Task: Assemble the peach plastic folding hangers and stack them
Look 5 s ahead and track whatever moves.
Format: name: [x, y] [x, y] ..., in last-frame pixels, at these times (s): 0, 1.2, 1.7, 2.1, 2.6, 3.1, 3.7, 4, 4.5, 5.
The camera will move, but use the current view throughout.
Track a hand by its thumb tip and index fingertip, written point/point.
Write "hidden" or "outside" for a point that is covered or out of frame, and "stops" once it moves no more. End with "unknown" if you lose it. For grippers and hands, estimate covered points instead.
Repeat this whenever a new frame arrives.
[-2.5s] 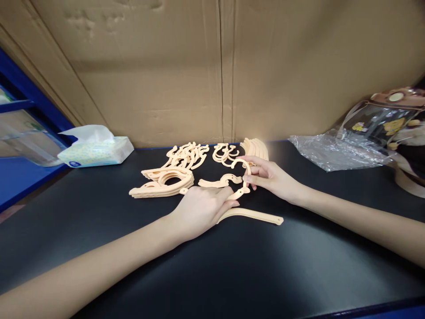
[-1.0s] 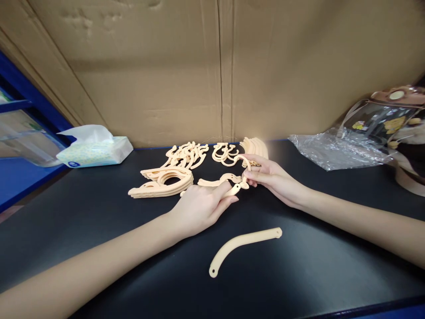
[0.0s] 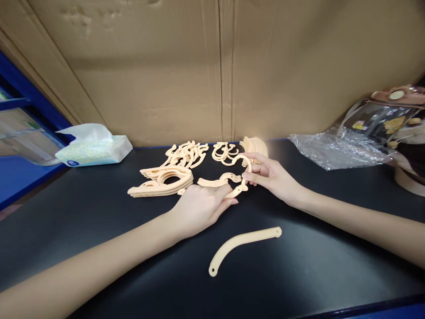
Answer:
peach plastic hanger hook: [248, 164] [248, 166] [251, 166] [236, 169] [226, 171] [227, 170] [227, 173] [230, 174] [229, 170] [229, 169]
peach curved hanger arm: [214, 198] [214, 200] [213, 200] [211, 209] [205, 212] [200, 214] stops
peach curved hanger arm: [240, 238] [240, 238] [240, 238] [240, 238] [241, 237] [251, 212] [255, 194] [256, 193] [255, 193] [256, 197]
left hand: [234, 199]/[222, 203] [234, 199]/[222, 201] [232, 199]/[223, 198] [229, 202]/[232, 193] [227, 188]/[228, 194] [226, 187]/[226, 190] [228, 187]/[229, 193] [230, 189]/[230, 190] [229, 190]/[228, 192] [229, 192]/[225, 194]
right hand: [241, 175]/[238, 157] [240, 180]/[235, 160] [240, 179]/[243, 163] [246, 192]/[245, 188] [237, 243]/[227, 236] [236, 220]/[232, 209] [241, 198]/[241, 198] [239, 199]/[242, 197] [238, 199]/[246, 198] [238, 204]/[246, 203]

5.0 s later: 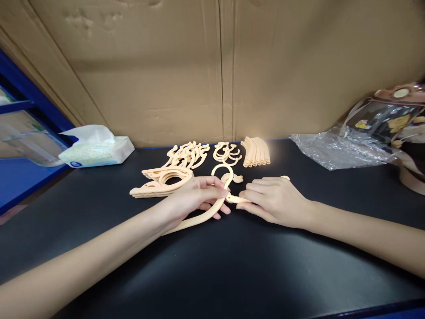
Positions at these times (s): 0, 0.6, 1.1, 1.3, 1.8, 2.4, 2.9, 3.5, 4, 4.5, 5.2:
peach plastic hanger hook: [230, 170] [236, 170] [237, 173] [238, 173] [239, 176] [238, 174] [236, 175] [235, 176] [243, 179] [248, 171] [253, 178]
peach curved hanger arm: [203, 217] [206, 214] [207, 214] [207, 214] [206, 213] [204, 213] [203, 213] [206, 214] [228, 214] [243, 200] [256, 196]
peach curved hanger arm: [258, 198] [260, 199] [260, 199] [260, 198] [258, 193] [253, 179] [247, 171] [241, 171] [240, 172] [250, 167] [255, 172]
left hand: [231, 193]/[227, 195] [234, 192]/[232, 198] [238, 195]/[235, 200] [238, 194]/[235, 200] [241, 200]/[227, 210] [243, 199]/[219, 208] [242, 199]/[223, 211] [243, 205]/[227, 215] [242, 217]/[230, 218] [235, 203]/[231, 201] [226, 196]/[233, 184]
right hand: [240, 205]/[248, 204] [240, 205]/[252, 204] [240, 203]/[255, 204] [242, 202]/[254, 203] [240, 200]/[253, 202] [246, 198]/[248, 201] [245, 190]/[238, 187] [242, 195]/[238, 192] [246, 183]/[243, 181] [264, 173]/[252, 167] [268, 174]/[259, 173]

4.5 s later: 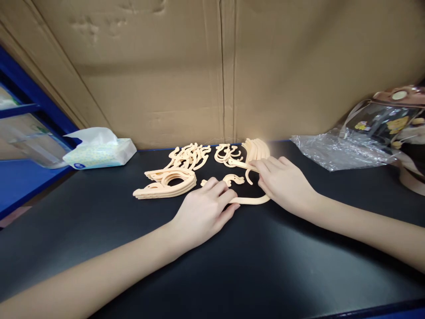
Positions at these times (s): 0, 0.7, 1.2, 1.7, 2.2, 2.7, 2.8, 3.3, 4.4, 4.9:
peach plastic hanger hook: [249, 172] [254, 179] [254, 176] [256, 169] [254, 169] [251, 168] [252, 170] [252, 171] [249, 176] [250, 175]
peach curved hanger arm: [245, 200] [258, 197] [256, 198] [260, 188] [261, 190] [259, 192] [259, 192] [260, 193] [259, 198] [259, 198]
peach curved hanger arm: [252, 167] [256, 173] [260, 173] [266, 162] [261, 161] [257, 158] [257, 159] [258, 162] [258, 169] [259, 167]
peach notched hanger extension: [222, 183] [226, 181] [225, 181] [223, 180] [221, 186] [222, 195] [223, 195] [224, 196] [223, 202] [223, 203]
left hand: [237, 203]/[233, 202] [228, 197]/[235, 185] [212, 192]/[231, 183] [225, 187]/[230, 179] [228, 188]/[222, 194] [234, 195]/[225, 204] [236, 199]/[226, 203] [235, 199]/[224, 200] [234, 203]/[218, 201] [233, 202]/[219, 201]
right hand: [265, 174]/[253, 168] [269, 175]/[260, 174] [243, 199]/[249, 198] [246, 189]/[250, 188] [245, 192]/[249, 191] [243, 195]/[246, 193] [243, 195]/[247, 193] [245, 194]/[250, 194] [245, 201]/[257, 203] [244, 200]/[257, 202]

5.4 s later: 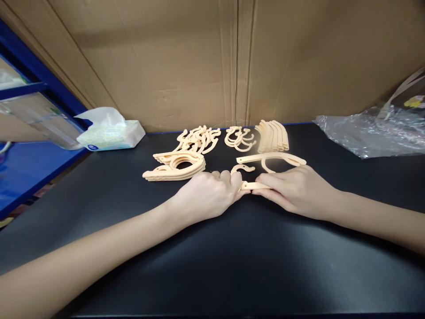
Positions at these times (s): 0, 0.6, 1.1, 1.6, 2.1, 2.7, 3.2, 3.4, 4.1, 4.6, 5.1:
peach plastic hanger hook: [264, 163] [263, 163] [262, 162] [260, 161] [257, 164] [252, 159] [251, 146] [256, 143] [255, 141] [254, 143] [250, 149]
peach curved hanger arm: [275, 184] [274, 185] [273, 184] [273, 183] [271, 191] [272, 188] [270, 196] [276, 192] [269, 189] [267, 186] [260, 183]
peach curved hanger arm: [274, 156] [273, 154] [271, 154] [269, 153] [264, 155] [256, 150] [258, 140] [263, 137] [263, 135] [261, 136] [257, 141]
peach notched hanger extension: [234, 188] [235, 190] [235, 190] [236, 191] [214, 193] [209, 192] [223, 175] [251, 170] [253, 169] [262, 176] [241, 178]
left hand: [243, 188]/[226, 189] [243, 190]/[227, 189] [243, 191]/[227, 191] [246, 191]/[227, 191] [253, 203]/[235, 201] [253, 202]/[236, 202] [243, 215]/[243, 214] [245, 199]/[256, 200] [255, 209]/[249, 202] [243, 198]/[259, 197] [238, 189]/[256, 187]
right hand: [259, 187]/[266, 188] [259, 187]/[266, 189] [260, 186]/[265, 188] [260, 187]/[265, 188] [258, 197]/[269, 197] [273, 157]/[264, 167] [268, 156]/[257, 156] [270, 151]/[261, 151] [271, 149]/[261, 150] [270, 152]/[261, 152] [267, 158]/[258, 157]

